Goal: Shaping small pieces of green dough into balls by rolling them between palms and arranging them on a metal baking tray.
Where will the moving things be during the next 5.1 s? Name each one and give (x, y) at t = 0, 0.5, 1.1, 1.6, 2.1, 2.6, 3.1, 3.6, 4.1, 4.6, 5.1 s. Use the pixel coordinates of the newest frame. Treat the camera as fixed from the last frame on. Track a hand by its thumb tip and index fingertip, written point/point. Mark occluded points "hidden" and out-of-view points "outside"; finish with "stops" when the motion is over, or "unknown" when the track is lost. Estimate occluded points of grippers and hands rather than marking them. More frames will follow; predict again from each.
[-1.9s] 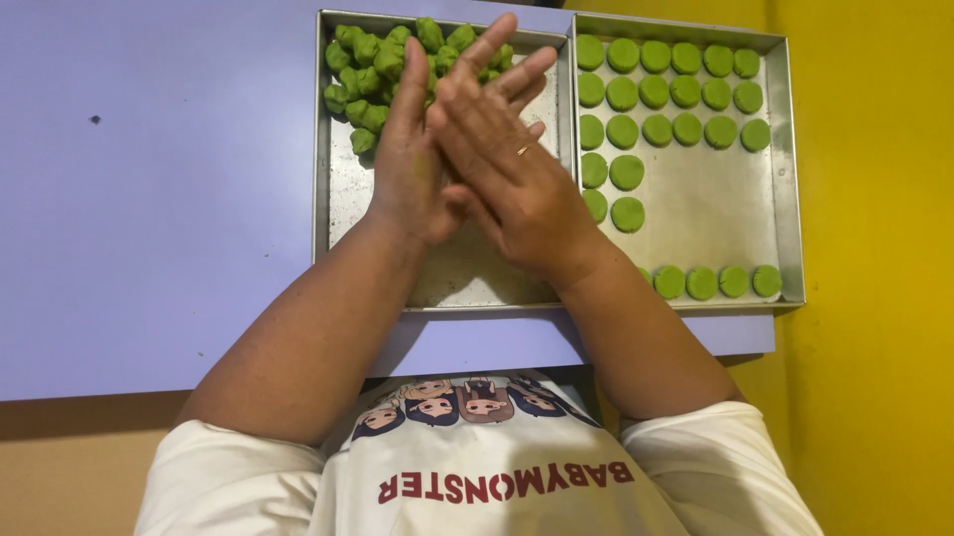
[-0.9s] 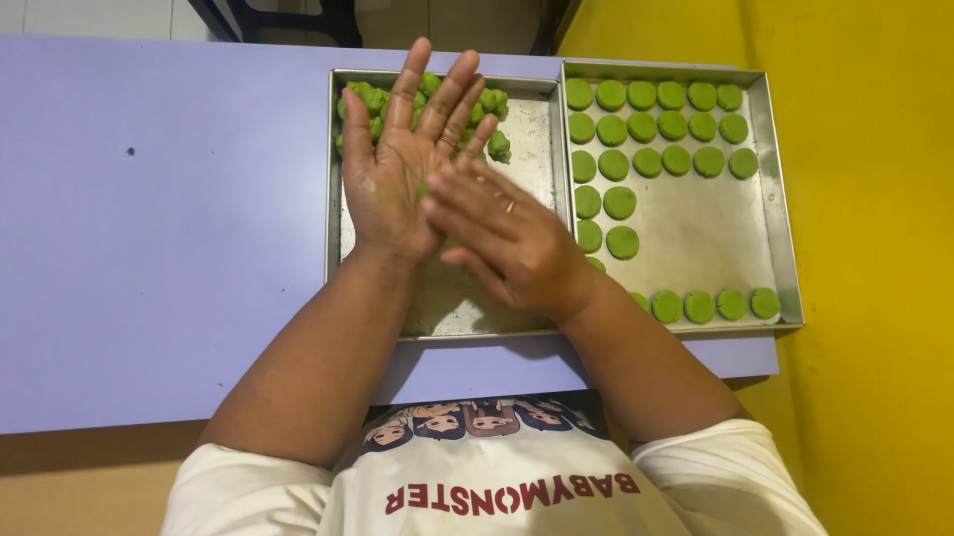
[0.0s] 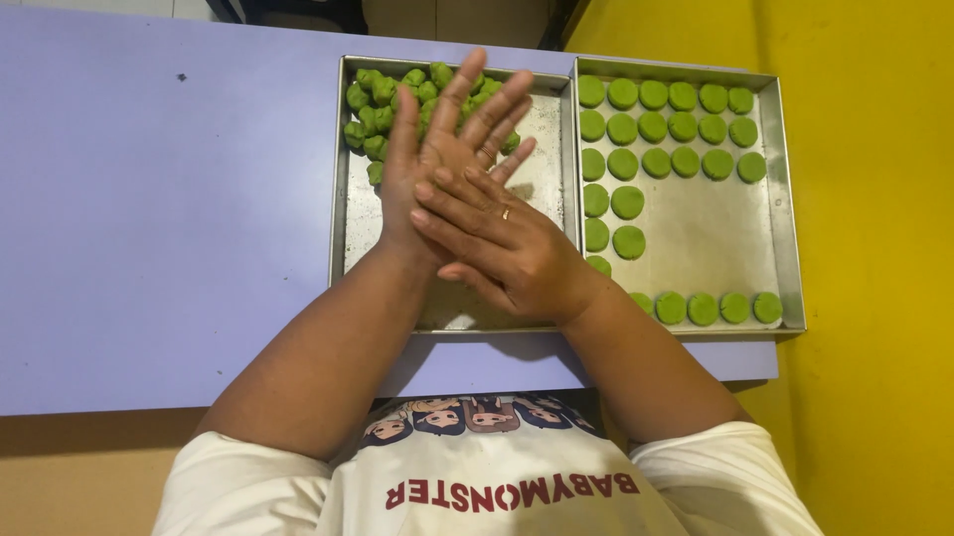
green dough piece: hidden hidden (443, 182) (449, 177) (455, 172) (462, 167) (449, 180) (438, 188) (443, 186) stops
left hand: (398, 88)/(483, 52) (422, 93)/(514, 65) (375, 82)/(461, 37) (409, 93)/(492, 60) (422, 90)/(509, 63) (371, 80)/(463, 33) (382, 82)/(473, 38) (373, 79)/(473, 30) (367, 81)/(472, 27) (358, 82)/(476, 26) (360, 80)/(480, 27)
right hand: (437, 266)/(417, 217) (448, 229)/(445, 166) (454, 245)/(445, 200) (443, 264)/(420, 216) (448, 227)/(446, 165) (473, 208)/(472, 151) (462, 231)/(452, 164) (456, 222)/(432, 174) (465, 221)/(444, 167) (482, 219)/(458, 157) (463, 215)/(441, 167)

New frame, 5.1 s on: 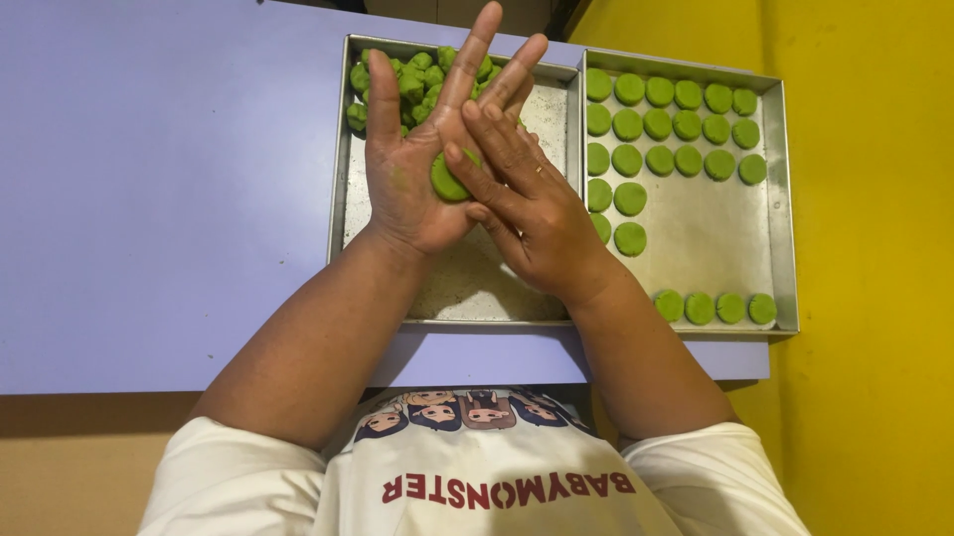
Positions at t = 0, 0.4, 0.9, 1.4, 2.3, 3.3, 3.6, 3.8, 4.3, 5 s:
green dough piece: (453, 176) (452, 173) (460, 165) (459, 174) (459, 181) (483, 200) (680, 199) (668, 248) (631, 268) (628, 267)
left hand: (370, 58)/(494, 9) (366, 57)/(493, 8) (373, 64)/(485, 20) (368, 63)/(493, 13) (369, 65)/(506, 13) (386, 77)/(501, 18) (368, 66)/(458, 20) (372, 64)/(454, 20) (378, 65)/(458, 19) (381, 66)/(460, 23)
right hand: (469, 204)/(450, 153) (479, 203)/(460, 148) (464, 224)/(438, 177) (488, 214)/(460, 168) (511, 190)/(509, 128) (492, 209)/(494, 183) (682, 202)/(701, 172) (668, 255)/(680, 228) (634, 267)/(639, 252) (624, 239)/(640, 211)

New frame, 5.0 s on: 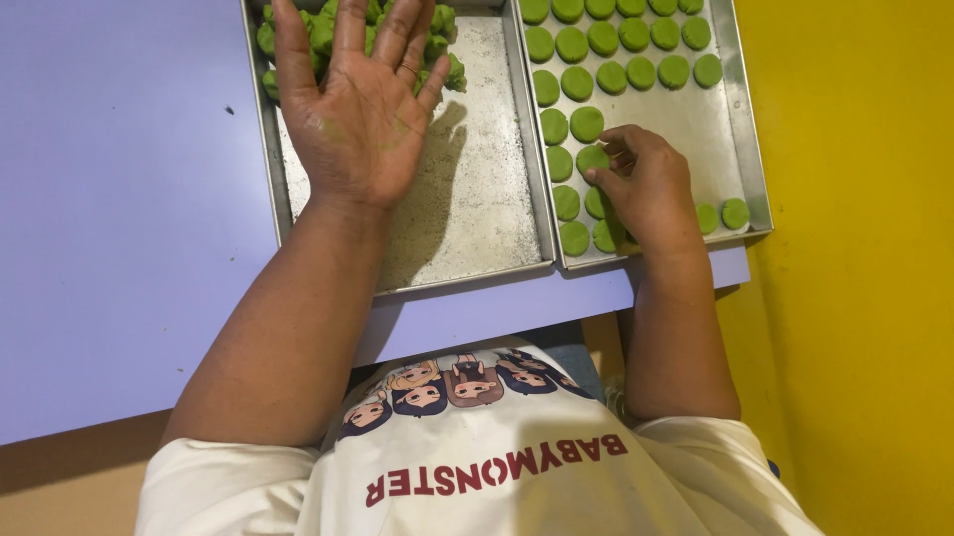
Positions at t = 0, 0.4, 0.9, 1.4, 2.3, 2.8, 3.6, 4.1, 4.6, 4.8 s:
green dough piece: (452, 71) (452, 71) (452, 71) (452, 71) (407, 101) hidden hidden hidden (398, 121) hidden
left hand: (279, 21)/outside (277, 20)/outside (270, 17)/outside (267, 32)/outside (298, 27)/outside (314, 24)/outside (308, 17)/outside (284, 20)/outside (260, 19)/outside (304, 25)/outside
right hand: (589, 173)/(600, 140) (610, 192)/(619, 180) (594, 213)/(605, 186) (498, 99)/(473, 64) (411, 116)/(393, 72) (390, 175)/(349, 116) (393, 186)/(353, 122) (417, 155)/(382, 95) (412, 157)/(390, 98) (391, 223)/(345, 168)

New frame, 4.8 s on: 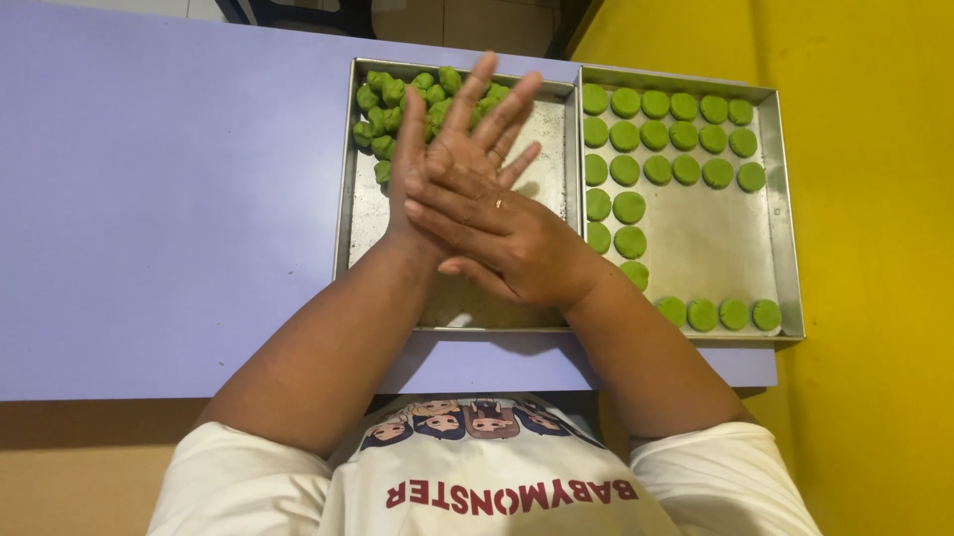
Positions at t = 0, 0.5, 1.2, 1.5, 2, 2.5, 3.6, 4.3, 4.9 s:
left hand: (403, 91)/(491, 53) (416, 93)/(507, 65) (379, 86)/(470, 40) (392, 83)/(492, 47) (362, 83)/(451, 29) (364, 80)/(450, 29) (429, 90)/(511, 67) (379, 82)/(464, 39) (422, 89)/(500, 64)
right hand: (440, 262)/(411, 209) (441, 239)/(425, 177) (454, 246)/(432, 202) (475, 189)/(471, 139) (470, 217)/(463, 165) (465, 236)/(450, 192) (449, 224)/(436, 155) (450, 259)/(430, 207) (452, 217)/(447, 150)

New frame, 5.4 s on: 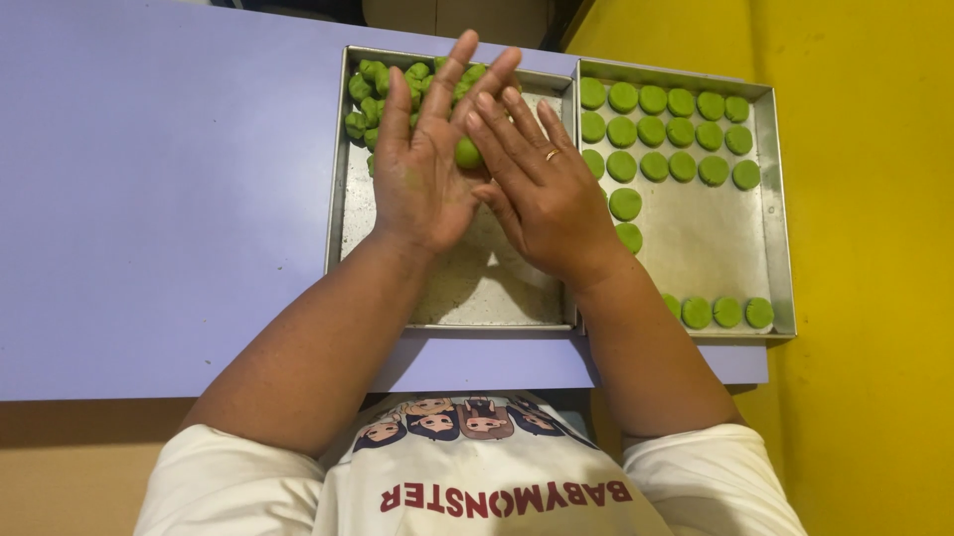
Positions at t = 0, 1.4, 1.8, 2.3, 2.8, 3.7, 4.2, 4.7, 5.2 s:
green dough piece: (468, 153) hidden (456, 163) (451, 171) (452, 174) (459, 176) (456, 176) stops
left hand: (393, 71)/(475, 33) (414, 78)/(496, 46) (384, 68)/(476, 32) (386, 67)/(481, 27) (376, 67)/(489, 22) (386, 65)/(506, 27) (384, 71)/(495, 33) (375, 68)/(480, 30) (378, 72)/(481, 32)
right hand: (474, 185)/(473, 122) (445, 245)/(420, 185) (489, 192)/(478, 127) (464, 209)/(440, 165) (489, 207)/(463, 156) (497, 190)/(473, 145) (487, 200)/(459, 154) (467, 212)/(446, 170) (464, 215)/(435, 178)

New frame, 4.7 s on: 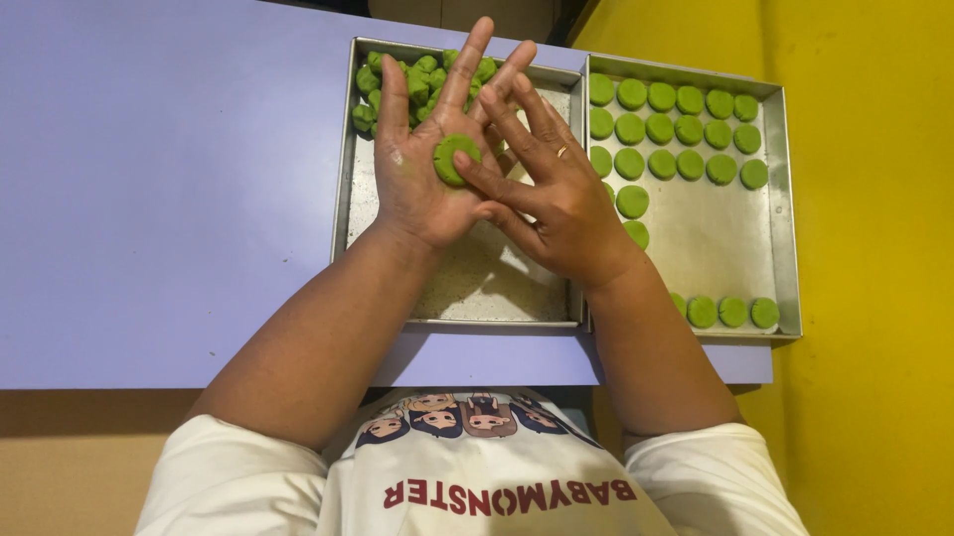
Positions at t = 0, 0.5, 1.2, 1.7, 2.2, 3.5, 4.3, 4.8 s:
green dough piece: (456, 159) (463, 161) (466, 170) (480, 184) (481, 199) (695, 190) (672, 202) (672, 202)
left hand: (384, 58)/(490, 20) (386, 62)/(490, 22) (390, 61)/(507, 20) (409, 72)/(519, 33) (410, 74)/(512, 26) (541, 367)/(666, 382) (342, 182)/(393, 202) (526, 293)/(619, 345)
right hand: (473, 205)/(453, 163) (470, 209)/(443, 171) (484, 199)/(458, 151) (489, 183)/(482, 131) (491, 196)/(501, 177) (696, 175)/(706, 157) (704, 167)/(684, 156) (705, 160)/(679, 140)

